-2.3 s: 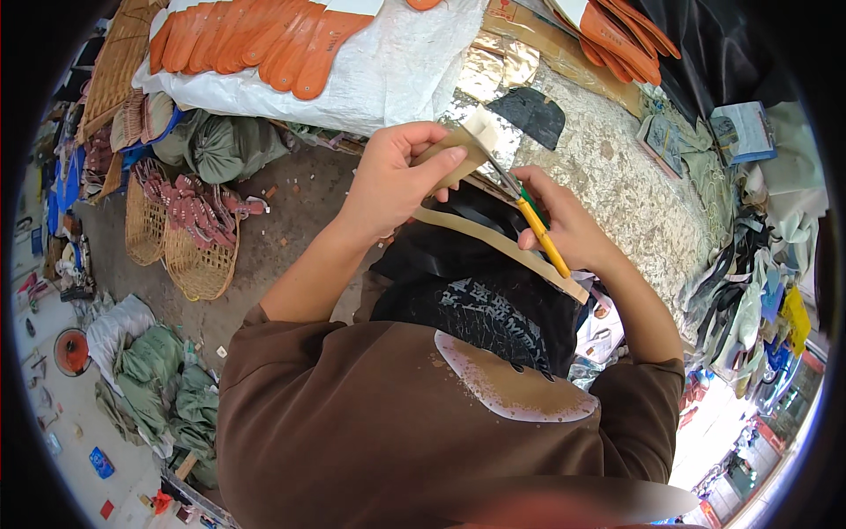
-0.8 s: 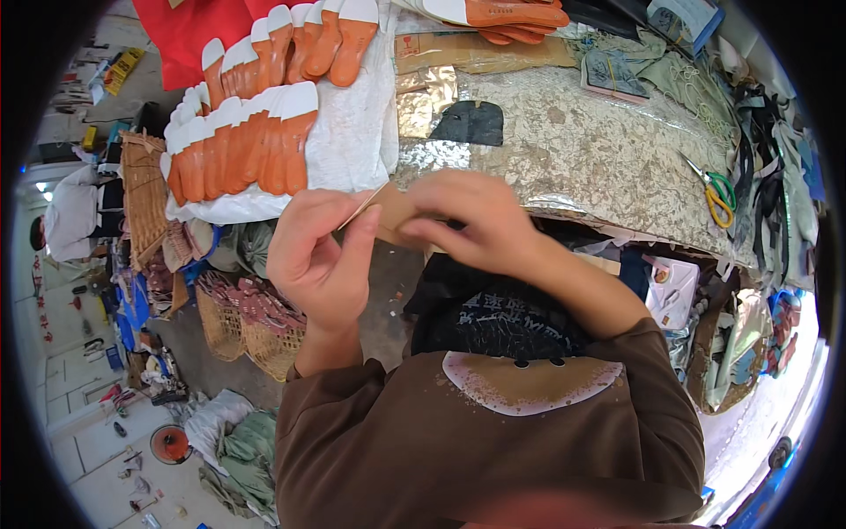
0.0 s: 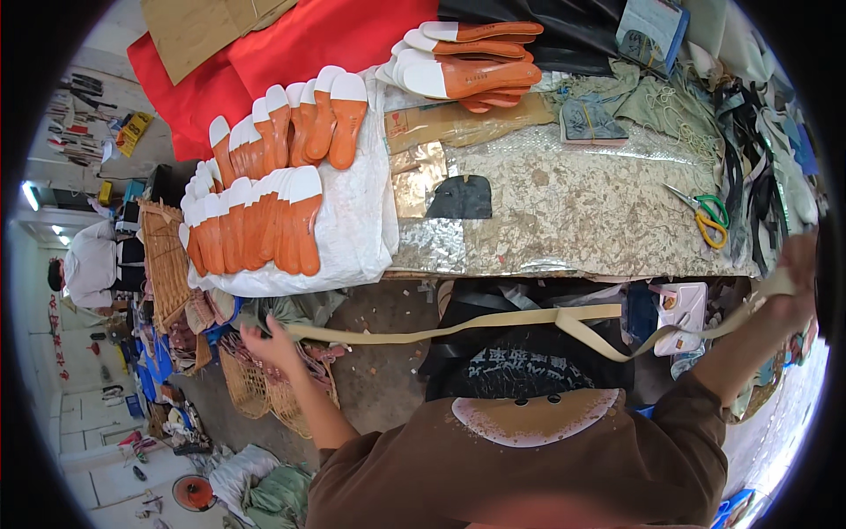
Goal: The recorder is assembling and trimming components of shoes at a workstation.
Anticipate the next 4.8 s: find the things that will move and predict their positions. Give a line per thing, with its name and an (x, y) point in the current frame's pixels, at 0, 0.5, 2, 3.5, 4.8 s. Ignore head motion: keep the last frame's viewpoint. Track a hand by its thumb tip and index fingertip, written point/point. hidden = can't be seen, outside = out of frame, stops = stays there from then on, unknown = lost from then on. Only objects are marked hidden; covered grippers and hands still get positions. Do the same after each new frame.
long tan edging strip: (562, 317) (575, 305) (550, 292) (534, 290) (536, 282)
orange insole with white toe: hidden (477, 76) (521, 207) (506, 201) (498, 198)
left hand: (267, 318)/(242, 323) (454, 82)/(446, 64) (468, 202)/(473, 179) (463, 191)/(465, 163) (464, 190)/(463, 167)

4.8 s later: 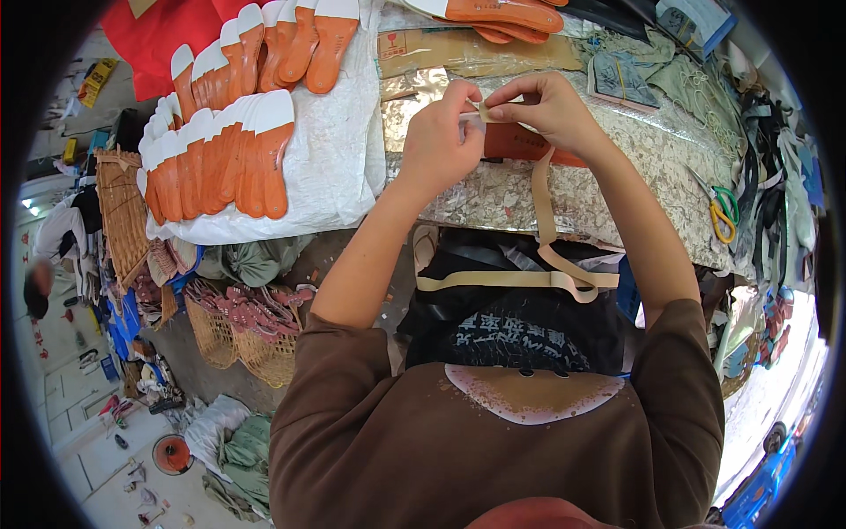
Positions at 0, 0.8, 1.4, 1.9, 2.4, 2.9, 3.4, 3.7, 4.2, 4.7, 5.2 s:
long tan edging strip: (547, 245) (548, 248) (547, 251) (548, 255) (557, 266) (553, 262) (554, 274) (559, 269) (579, 301) (579, 299) (559, 305)
orange insole with white toe: (513, 140) (522, 148) (515, 148) (534, 149) (519, 153) (511, 163) (516, 165) (502, 168) (475, 226) (475, 230) (487, 241)
left hand: (472, 125)/(475, 98) (485, 128)/(482, 123) (502, 125)/(510, 119) (507, 132)/(512, 132) (506, 140)/(506, 132) (490, 150)/(495, 151) (519, 160)/(520, 155) (546, 176)/(530, 165) (523, 229)/(499, 214) (484, 194)/(491, 205) (513, 178)/(512, 166)
right hand: (496, 113)/(491, 106) (522, 124)/(522, 119) (533, 129)/(537, 125) (555, 137)/(560, 134) (542, 149)/(543, 146) (549, 162)/(548, 154) (571, 166)/(582, 163) (572, 175)/(584, 172) (596, 207)/(622, 225) (575, 194)/(572, 191) (518, 200)/(532, 195)

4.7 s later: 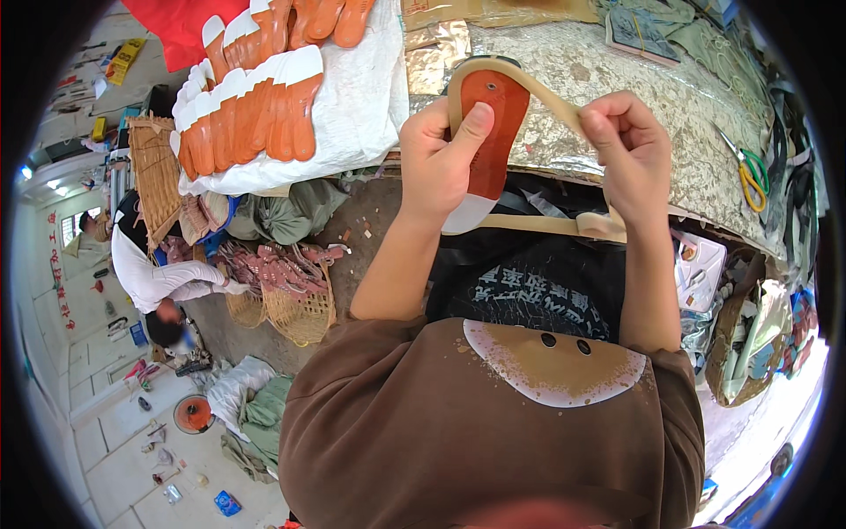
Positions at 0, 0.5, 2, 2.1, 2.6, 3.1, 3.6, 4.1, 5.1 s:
scissors with green and yellow handles: (747, 172) (747, 172) (747, 172) (747, 172) (747, 172) (746, 165) (728, 168) (732, 175) (623, 255)
long tan edging strip: (595, 222) (577, 230) (571, 228) (567, 225) (577, 208) (565, 212) (546, 214) (567, 218) (542, 215)
orange insole with white toe: (484, 145) (499, 160) (472, 133) (466, 125) (406, 136) (422, 116) (414, 128) (434, 118) (425, 113)
left hand: (489, 107)/(501, 125) (519, 96)/(520, 89) (520, 133)/(546, 136) (507, 125)/(537, 131) (422, 116)/(448, 124) (435, 89)/(460, 104) (419, 94)/(449, 104) (474, 112)/(470, 99) (470, 110)/(463, 96)
right hand: (584, 112)/(582, 112) (528, 120)/(542, 115) (549, 153)/(545, 157) (569, 151)/(555, 152) (706, 165)/(706, 148) (767, 176)/(765, 153) (749, 201)/(750, 184) (742, 190)/(748, 171) (605, 268)/(617, 199)

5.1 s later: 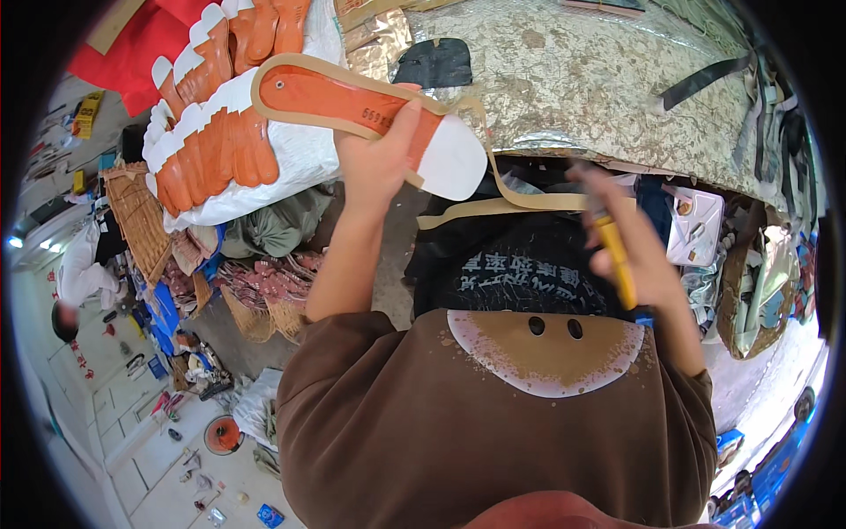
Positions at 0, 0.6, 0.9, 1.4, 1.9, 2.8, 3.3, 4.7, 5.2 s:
scissors with green and yellow handles: (605, 231) (525, 209) (525, 209) (644, 87) stops
long tan edging strip: (513, 198) (567, 201) (572, 203) (508, 196) stops
orange insole with white toe: (370, 115) (490, 235) (496, 244) (396, 145) (455, 118) (529, 67) stops
stack of half-round fabric pieces: outside outside outside outside outside outside outside (625, 23) outside
left hand: (414, 104)/(405, 90) (475, 168)/(476, 140) (480, 186)/(491, 169) (441, 140)/(430, 121) (503, 134)/(498, 110) (499, 140)/(525, 118) (572, 59)/(578, 34) (617, 37)/(611, 13) (603, 2)/(576, 1)
right hand: (583, 252)/(590, 172) (505, 228)/(520, 176) (506, 231)/(521, 183) (642, 109)/(645, 69) (539, 162)/(560, 165) outside outside (685, 35)/(696, 39) (681, 1)/outside

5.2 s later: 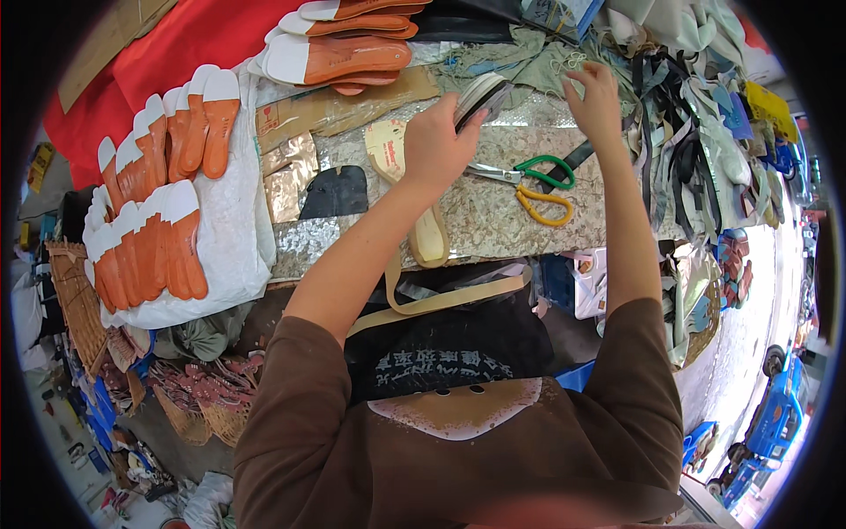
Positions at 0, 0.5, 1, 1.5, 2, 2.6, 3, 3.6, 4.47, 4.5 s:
stack of half-round fabric pieces: (478, 101) (496, 103) (500, 113) (496, 115) (486, 113) (462, 103) (470, 106) (415, 106) (431, 66) (431, 64)
dark grey half-round piece: hidden hidden (511, 120) (510, 118) (543, 111) (564, 119) stops
beige half-round piece: hidden hidden hidden hidden (494, 118) (474, 111) (489, 122) (478, 142) (497, 145) (501, 144)
left hand: (486, 114)/(462, 117) (510, 120)/(486, 110) (493, 113)/(494, 108) (485, 111)/(487, 108) (478, 112)/(476, 100) (454, 101)/(447, 87) (471, 113)/(458, 87) (401, 108)/(397, 95) (422, 67)/(411, 54) (421, 68)/(409, 53)
right hand: (566, 84)/(570, 74) (504, 107)/(522, 85) (522, 122)/(530, 91) (520, 117)/(529, 102) (559, 105)/(560, 88) (574, 101)/(568, 87) (506, 121)/(518, 105) (516, 147)/(510, 133) (525, 152)/(528, 143) (528, 148)/(531, 135)

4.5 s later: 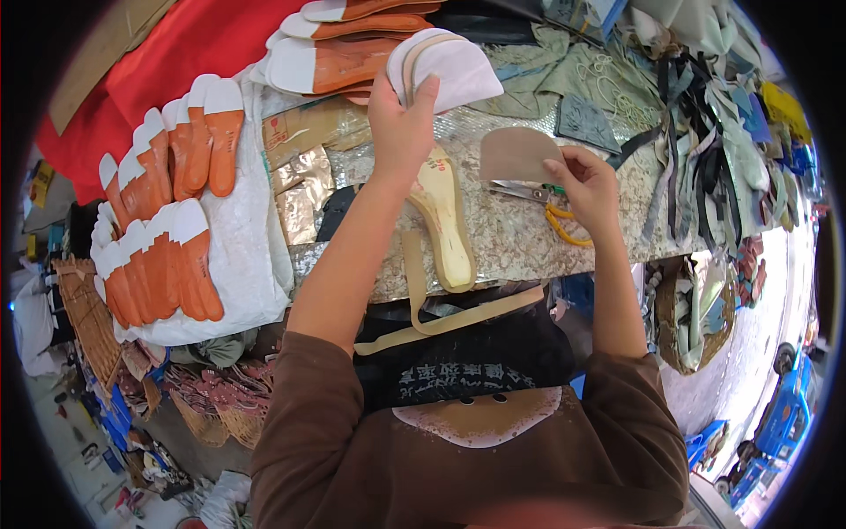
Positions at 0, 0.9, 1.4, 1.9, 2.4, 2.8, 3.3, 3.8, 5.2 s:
stack of half-round fabric pieces: (443, 71) (471, 164) (495, 175) (494, 61) (505, 78) stops
beige half-round piece: (520, 156) (510, 139) stops
beige half-round piece: hidden hidden (536, 161) (599, 176) (542, 233) (530, 267) (505, 292) (517, 294) (533, 266)
left hand: (434, 80)/(419, 62) (457, 171)/(450, 145) (480, 182)/(476, 157) (476, 45)/(469, 43) (513, 252)/(536, 215) (496, 284)/(535, 252) (487, 289)/(511, 260) (505, 283)/(510, 266) (509, 289)/(529, 260)
right hand: (550, 162)/(553, 148) (529, 168)/(519, 156) (549, 183)/(548, 172) (629, 189)/(621, 184) (548, 234)/(569, 206) (542, 271)/(540, 253) (525, 276)/(519, 265) (519, 280)/(517, 267) (536, 283)/(529, 280)

